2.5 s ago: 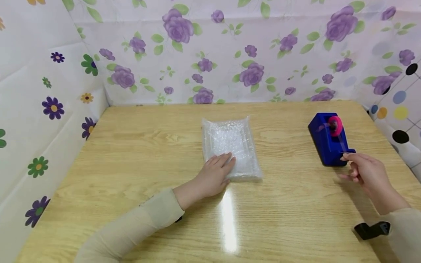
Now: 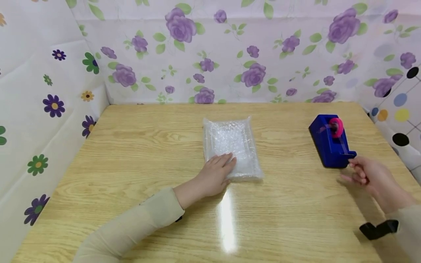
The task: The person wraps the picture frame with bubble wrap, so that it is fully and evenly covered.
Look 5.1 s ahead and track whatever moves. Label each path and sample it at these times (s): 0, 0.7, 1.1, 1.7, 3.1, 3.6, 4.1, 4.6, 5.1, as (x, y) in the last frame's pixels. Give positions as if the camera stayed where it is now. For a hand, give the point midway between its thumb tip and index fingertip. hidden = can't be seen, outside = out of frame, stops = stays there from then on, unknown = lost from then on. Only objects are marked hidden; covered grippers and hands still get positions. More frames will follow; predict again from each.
strip of clear tape: (349, 161) (340, 169) (332, 162) (299, 155) (232, 142) (206, 141) (208, 146) (219, 146) (223, 152)
right hand: (340, 162) (335, 163) (324, 161) (296, 155) (232, 141) (207, 141) (209, 145) (219, 145) (225, 152)

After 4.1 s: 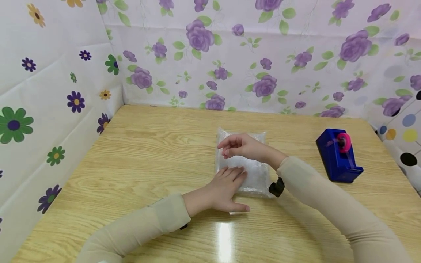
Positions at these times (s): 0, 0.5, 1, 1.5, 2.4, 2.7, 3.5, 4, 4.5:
strip of clear tape: (219, 150) (229, 151) (232, 158) (219, 153) (220, 159) (221, 159) stops
right hand: (219, 149) (229, 150) (234, 157) (221, 152) (223, 157) (225, 158) (227, 160) (230, 160) (235, 161)

